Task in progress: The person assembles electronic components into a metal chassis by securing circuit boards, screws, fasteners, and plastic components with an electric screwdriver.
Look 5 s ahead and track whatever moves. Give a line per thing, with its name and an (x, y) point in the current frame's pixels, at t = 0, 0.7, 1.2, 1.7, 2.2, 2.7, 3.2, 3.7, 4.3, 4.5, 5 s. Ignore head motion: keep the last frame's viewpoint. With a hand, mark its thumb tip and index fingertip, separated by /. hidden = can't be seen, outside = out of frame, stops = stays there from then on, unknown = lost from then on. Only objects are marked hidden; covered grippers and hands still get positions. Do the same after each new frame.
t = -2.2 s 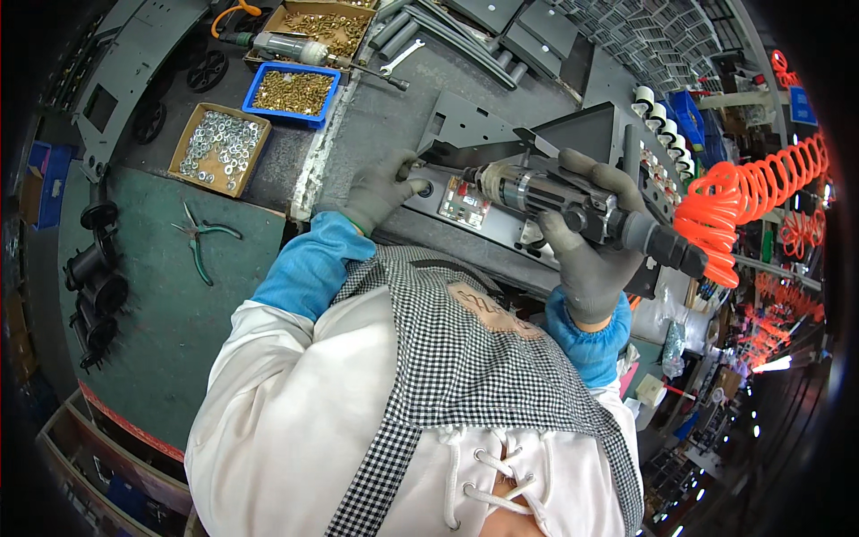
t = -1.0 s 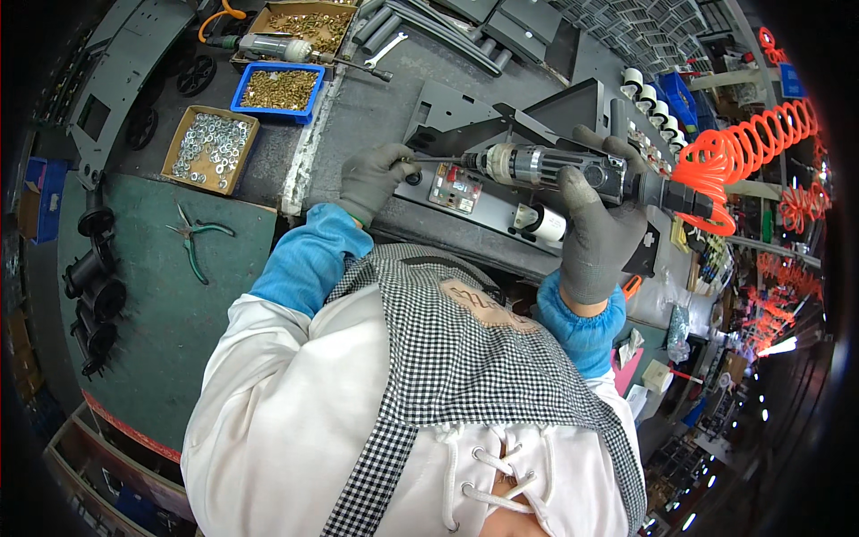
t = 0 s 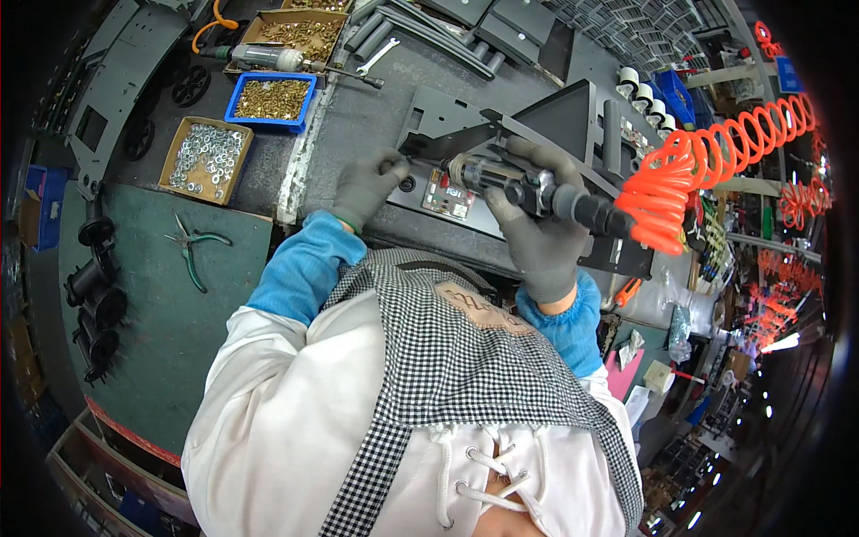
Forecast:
pneumatic screwdriver with red coiled hose: (526, 187) (431, 58) (467, 79) (565, 159) (611, 219) (681, 301) (672, 277) (659, 266) (658, 249) (659, 244) (661, 258)
left hand: (406, 173)/(399, 154) (383, 152)/(391, 143) (336, 151)/(347, 148) (366, 163)/(378, 173) (393, 169)/(404, 184) (493, 218)/(512, 231) (553, 262)/(565, 244) (551, 256)/(562, 246) (552, 256)/(561, 248) (552, 257)/(563, 246) (558, 261)/(566, 238)
right hand: (489, 187)/(518, 145) (429, 107)/(457, 54) (438, 122)/(468, 53) (551, 155)/(586, 107) (613, 226)/(640, 184) (679, 309)/(709, 283) (660, 275)/(682, 256) (643, 264)/(662, 241) (642, 245)/(661, 227) (644, 243)/(665, 221) (646, 256)/(667, 232)

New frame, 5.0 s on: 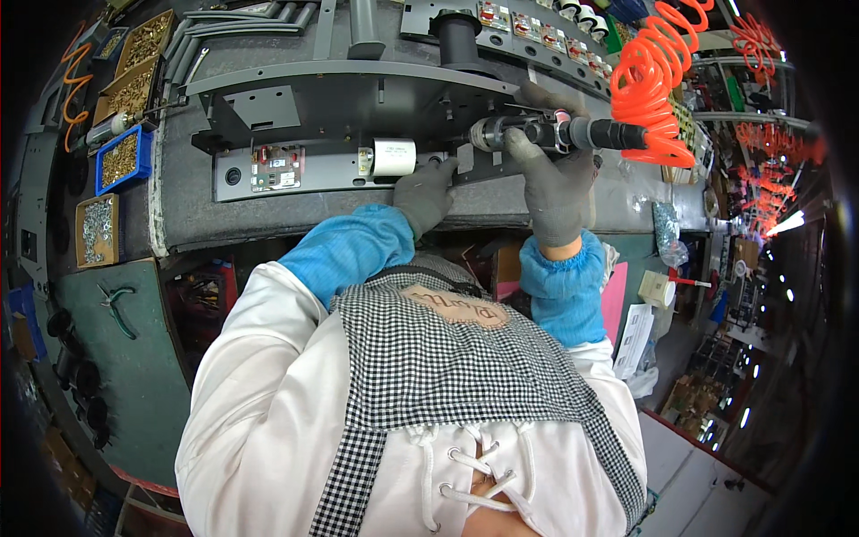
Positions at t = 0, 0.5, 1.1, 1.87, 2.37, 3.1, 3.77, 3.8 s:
pneumatic screwdriver with red coiled hose: (540, 132) (538, 136) (522, 138) (544, 157) (546, 149) (540, 136) stops
left hand: (452, 192)/(453, 162) (444, 146)/(453, 152) (447, 148)/(454, 158) (434, 164)/(446, 158) (437, 158)/(441, 155) stops
right hand: (508, 136)/(534, 92) (513, 144)/(542, 99) (525, 149)/(561, 110) (516, 156)/(549, 118) (524, 148)/(560, 112) (522, 149)/(544, 96) stops

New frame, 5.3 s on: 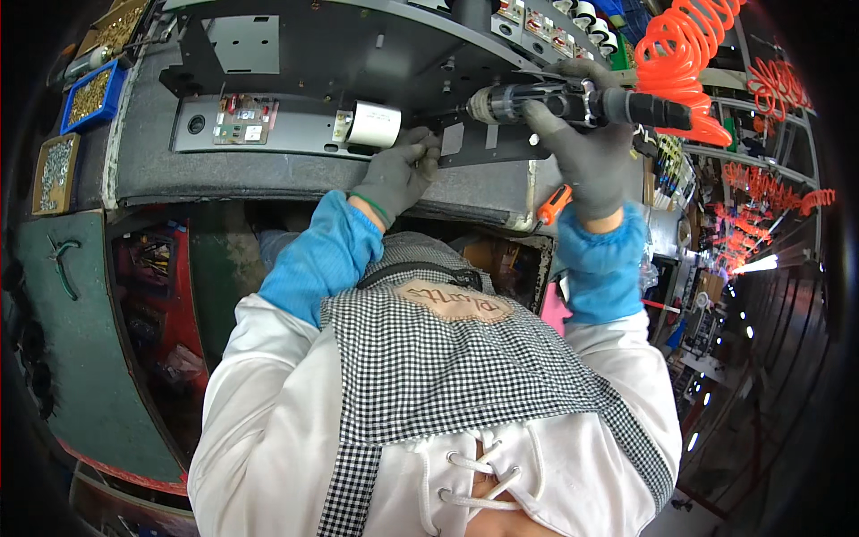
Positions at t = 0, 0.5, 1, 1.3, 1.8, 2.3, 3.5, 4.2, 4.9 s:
pneumatic screwdriver with red coiled hose: (557, 105) (555, 104) (553, 104) (546, 100) (547, 86) (552, 88) (539, 73) (536, 75) (620, 104)
left hand: (416, 141)/(429, 135) (425, 129)/(433, 127) (417, 125)/(426, 124) (415, 127)/(428, 124) (414, 144)/(423, 133) (411, 143)/(425, 135) (444, 168)/(438, 148) (397, 168)/(398, 153) (244, 153)/(258, 138)
right hand: (525, 111)/(546, 73) (521, 106)/(549, 72) (536, 98)/(569, 71) (522, 102)/(560, 51) (519, 93)/(552, 31) (543, 73)/(545, 48) (521, 60)/(512, 36) (523, 62)/(514, 38) (683, 110)/(677, 69)

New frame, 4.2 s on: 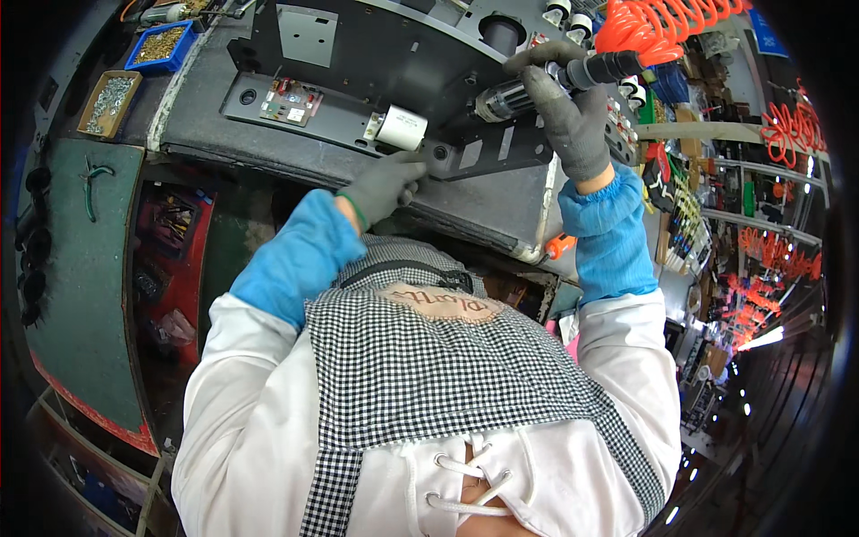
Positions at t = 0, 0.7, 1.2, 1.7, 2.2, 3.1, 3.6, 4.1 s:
pneumatic screwdriver with red coiled hose: (541, 89) (603, 105) (458, 66) (412, 49) (387, 28) (583, 118) (603, 207) hidden
left hand: (418, 176)/(421, 164) (286, 129)/(301, 121) (226, 87)/(238, 83) (229, 82)/(242, 80) (231, 79)/(243, 77) (222, 66)/(237, 66) (217, 71)/(230, 64) outside
right hand: (530, 76)/(526, 58) (659, 109)/(654, 74) (492, 54)/(509, 37) (431, 43)/(445, 26) (396, 11)/outside (731, 92)/(706, 71) (647, 132)/(644, 143) (555, 130)/(565, 142)

